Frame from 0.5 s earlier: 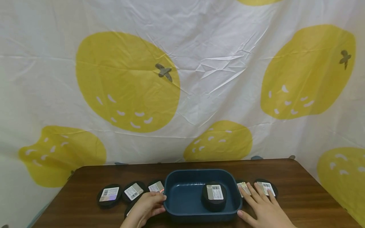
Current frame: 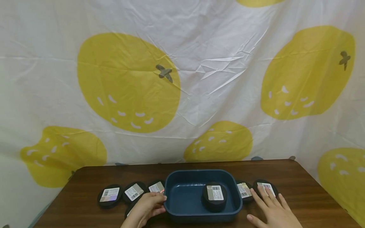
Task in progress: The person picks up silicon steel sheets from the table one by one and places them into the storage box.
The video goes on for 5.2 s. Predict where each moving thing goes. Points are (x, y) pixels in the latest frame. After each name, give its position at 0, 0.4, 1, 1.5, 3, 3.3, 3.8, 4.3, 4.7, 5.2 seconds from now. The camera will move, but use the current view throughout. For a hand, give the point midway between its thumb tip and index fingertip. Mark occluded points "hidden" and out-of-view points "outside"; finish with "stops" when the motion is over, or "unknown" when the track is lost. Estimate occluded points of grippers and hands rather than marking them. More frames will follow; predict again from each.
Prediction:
right hand: (241, 195) (247, 196) (256, 192) (258, 187) (258, 184) (258, 185) (258, 185) (259, 185) (262, 183) (262, 183)

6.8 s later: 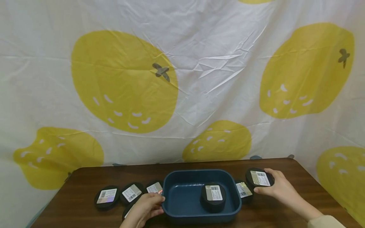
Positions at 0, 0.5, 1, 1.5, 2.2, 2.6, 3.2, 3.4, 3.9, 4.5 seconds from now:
black round disc with barcode label: (259, 179) (252, 176) (239, 174) (230, 175) (219, 181) (215, 185) (214, 189) stops
right hand: (251, 174) (243, 170) (232, 169) (224, 170) (213, 177) (210, 180) (210, 183) stops

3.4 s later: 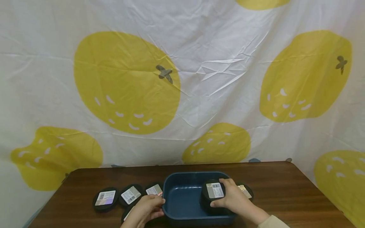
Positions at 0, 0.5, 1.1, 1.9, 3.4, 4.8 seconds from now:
right hand: (209, 186) (209, 187) (209, 187) (209, 185) (226, 189) (239, 189)

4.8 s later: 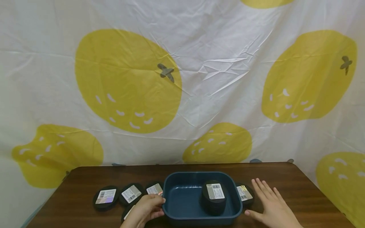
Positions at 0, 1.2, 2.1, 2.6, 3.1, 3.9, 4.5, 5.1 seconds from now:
black round disc with barcode label: (245, 194) (245, 194) (245, 194) (244, 193) (243, 193) (243, 192) (244, 189) (246, 186)
right hand: (240, 189) (241, 188) (238, 188) (237, 188) (236, 188) (236, 188) (238, 185) (238, 181)

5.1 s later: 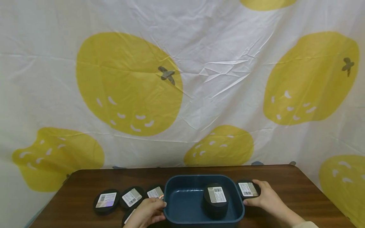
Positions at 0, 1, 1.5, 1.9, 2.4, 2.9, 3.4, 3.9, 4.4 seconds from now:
black round disc with barcode label: (248, 189) (248, 182) (244, 180) (237, 180) (227, 183) (218, 187) (216, 190) stops
right hand: (240, 185) (241, 177) (237, 174) (231, 175) (221, 177) (213, 182) (212, 185) stops

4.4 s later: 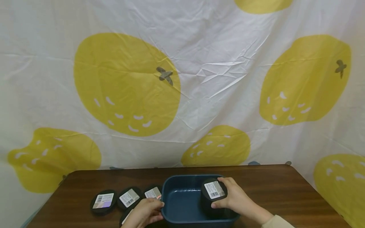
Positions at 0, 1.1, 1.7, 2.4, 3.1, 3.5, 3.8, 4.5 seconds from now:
right hand: (209, 185) (209, 185) (216, 186) (229, 190) stops

